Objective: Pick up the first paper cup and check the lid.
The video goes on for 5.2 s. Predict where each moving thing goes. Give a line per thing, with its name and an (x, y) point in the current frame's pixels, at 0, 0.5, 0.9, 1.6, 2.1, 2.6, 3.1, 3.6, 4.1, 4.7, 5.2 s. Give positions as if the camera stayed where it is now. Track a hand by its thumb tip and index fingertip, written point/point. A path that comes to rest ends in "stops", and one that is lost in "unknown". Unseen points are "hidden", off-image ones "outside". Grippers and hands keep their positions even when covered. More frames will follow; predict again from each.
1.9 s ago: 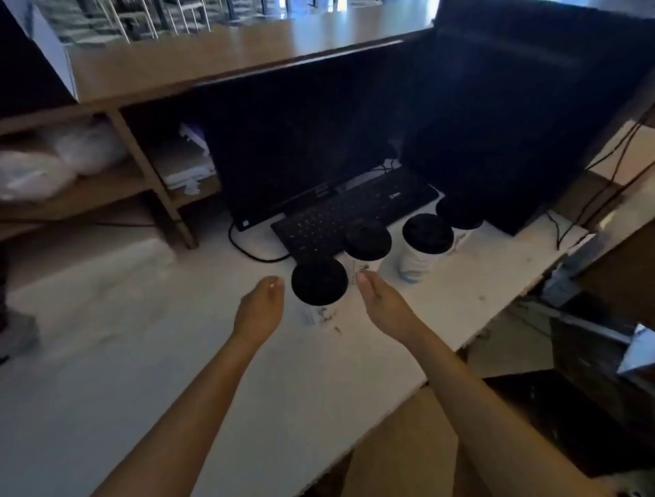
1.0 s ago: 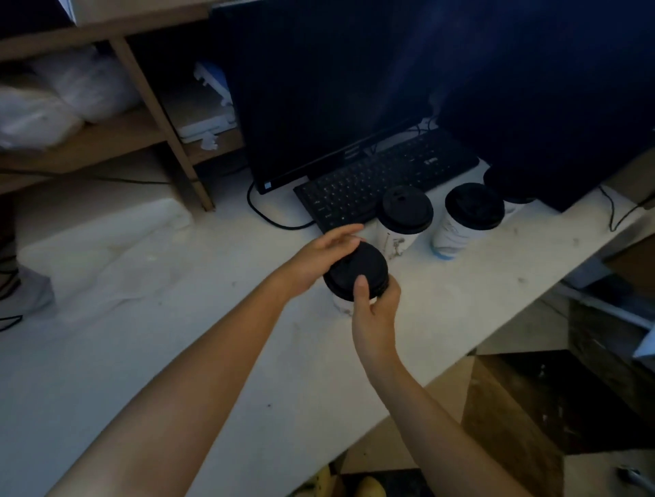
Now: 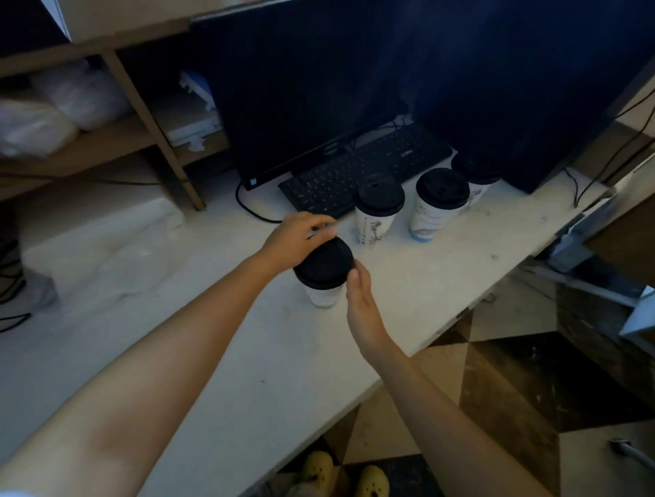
white paper cup with black lid: (324, 275) (328, 284) (327, 279) (322, 275) (324, 278) (386, 120) outside outside (442, 36) (483, 37) (498, 23)
left hand: (335, 229)/(337, 222) (349, 242)/(340, 241) (359, 243)/(347, 236) (346, 240)/(335, 222) (346, 246)/(332, 241) (471, 23)/(429, 38) outside (402, 28)/outside outside outside outside
right hand: (350, 271)/(347, 254) (321, 305)/(321, 255) (314, 302)/(317, 259) (307, 300)/(322, 263) (305, 298)/(318, 258) (351, 167)/(384, 100) (410, 80)/outside outside (502, 28)/outside (547, 17)/(524, 33) (578, 8)/outside

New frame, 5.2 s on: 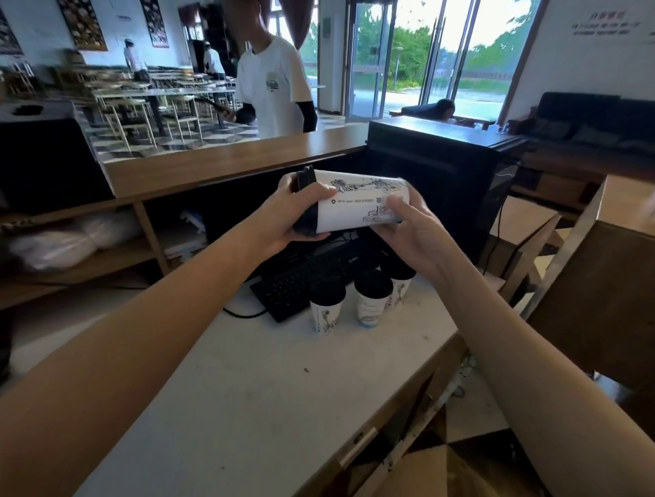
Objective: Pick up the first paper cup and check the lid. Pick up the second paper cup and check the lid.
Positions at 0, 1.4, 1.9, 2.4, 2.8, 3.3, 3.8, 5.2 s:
white paper cup with black lid: (351, 202) (353, 231) (350, 218) (360, 215) (325, 195) (243, 274) (227, 326) (226, 322)
white paper cup with black lid: (326, 303) (326, 303) (326, 303) (326, 303) (326, 303) (326, 303) (326, 303) (306, 323)
left hand: (335, 190)/(321, 181) (360, 253)/(340, 234) (327, 218)/(353, 247) (363, 199)/(362, 211) (331, 203)/(332, 179) (247, 287)/(238, 256) (231, 342)/(214, 311) (292, 298)/(295, 299)
right hand: (380, 198)/(384, 183) (339, 210)/(361, 200) (348, 202)/(365, 181) (386, 217)/(377, 232) (334, 225)/(334, 201) (246, 300)/(251, 273) (234, 351)/(238, 321) (309, 298)/(303, 299)

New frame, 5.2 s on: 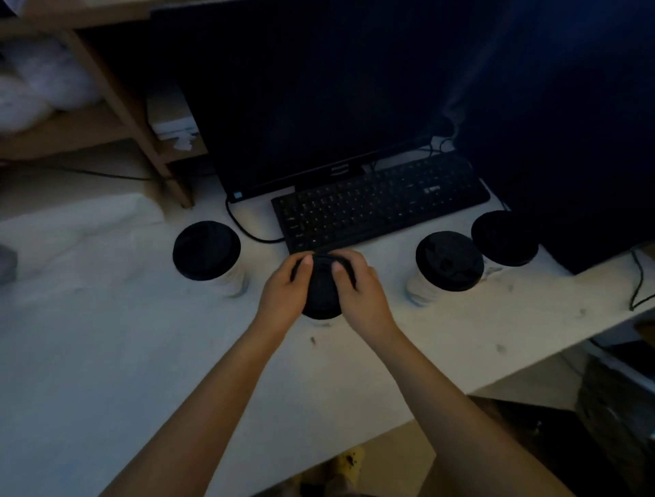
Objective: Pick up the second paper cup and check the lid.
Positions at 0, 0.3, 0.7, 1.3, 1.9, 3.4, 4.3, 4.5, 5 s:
white paper cup with black lid: (323, 291) (321, 289) (324, 288) (319, 283) (321, 281) (319, 299) (323, 298) (322, 297) (320, 221)
left hand: (307, 254)/(316, 251) (307, 257)/(315, 251) (312, 236)/(322, 243) (302, 245)/(310, 245) (300, 245)/(313, 248) (356, 276)/(352, 248) (344, 270)/(325, 259) (343, 270)/(323, 260) (338, 152)/(323, 132)
right hand: (334, 260)/(327, 253) (334, 255)/(317, 252) (348, 264)/(337, 254) (332, 243)/(321, 248) (337, 245)/(318, 247) (303, 330)/(327, 275) (294, 333)/(321, 289) (297, 333)/(323, 283) (315, 269)/(342, 210)

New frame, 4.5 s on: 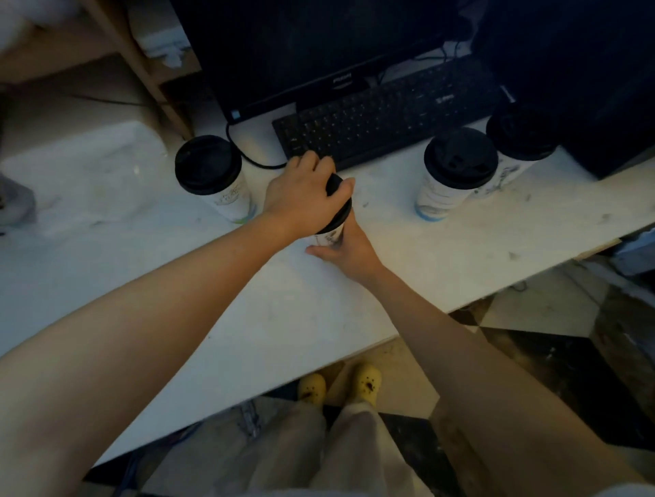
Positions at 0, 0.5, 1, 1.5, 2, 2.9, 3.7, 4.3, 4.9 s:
white paper cup with black lid: (330, 212) (315, 107) outside outside outside outside outside outside (305, 163)
left hand: (347, 176)/(328, 171) (328, 1)/outside outside outside (293, 19)/outside (348, 19)/outside (318, 13)/(378, 38) outside (320, 186)/(298, 133)
right hand: (306, 248)/(329, 198) (317, 164)/(342, 97) outside outside outside outside outside outside (313, 207)/(323, 167)

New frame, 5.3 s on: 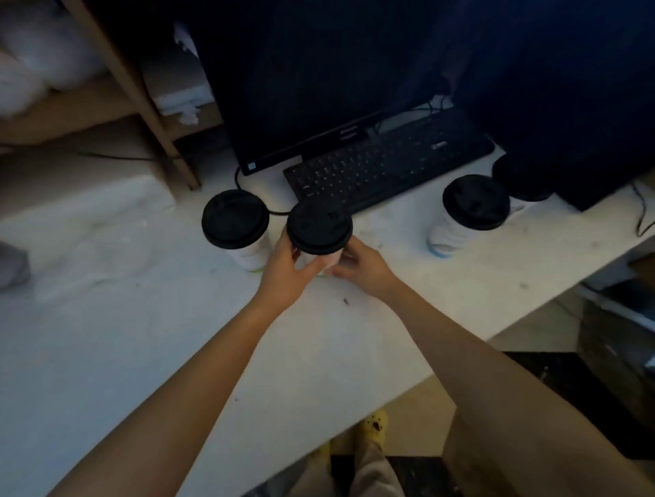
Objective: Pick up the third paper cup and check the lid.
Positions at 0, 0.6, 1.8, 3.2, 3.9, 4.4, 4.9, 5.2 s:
white paper cup with black lid: (468, 214) (467, 215) (418, 238) (412, 253) (405, 249) (399, 249) (397, 243) (455, 149)
left hand: (331, 258)/(309, 217) (472, 180)/(449, 170) (433, 177)/(411, 163) (454, 203)/(441, 194) (447, 202)/(431, 188) (446, 204)/(435, 184) (446, 207)/(440, 189) (545, 66)/(535, 39)
right hand: (326, 274)/(330, 239) (511, 203)/(497, 199) (451, 223)/(449, 224) (412, 279)/(404, 227) (391, 273)/(413, 236) (383, 273)/(403, 237) (391, 269)/(404, 230) (450, 188)/(468, 136)

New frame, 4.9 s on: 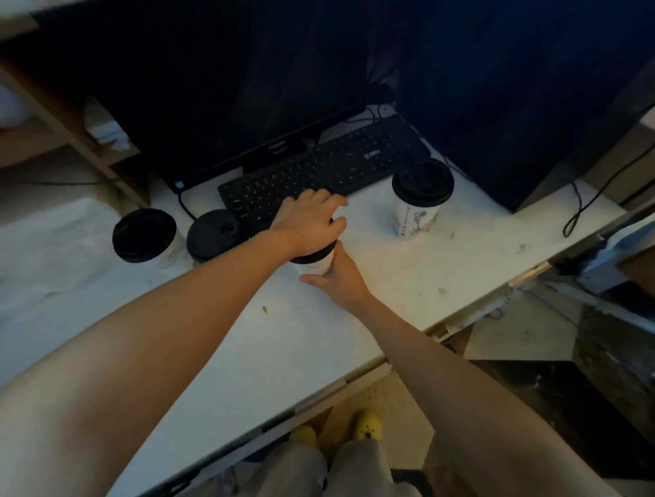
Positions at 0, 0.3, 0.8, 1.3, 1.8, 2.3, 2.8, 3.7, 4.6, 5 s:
white paper cup with black lid: (313, 252) (316, 162) (329, 21) outside outside (317, 49) (331, 13) (351, 23) (324, 23) (311, 48)
left hand: (342, 216)/(344, 199) (348, 85)/(356, 59) outside (279, 37)/outside (313, 21)/outside (282, 42)/(292, 33) (312, 80)/outside (362, 73)/(319, 21) outside/(310, 1) (309, 54)/outside
right hand: (301, 277)/(319, 239) (306, 200)/(326, 150) (353, 79)/outside outside outside/(368, 6) (361, 37)/outside outside outside (347, 61)/(343, 55) (319, 119)/(326, 60)

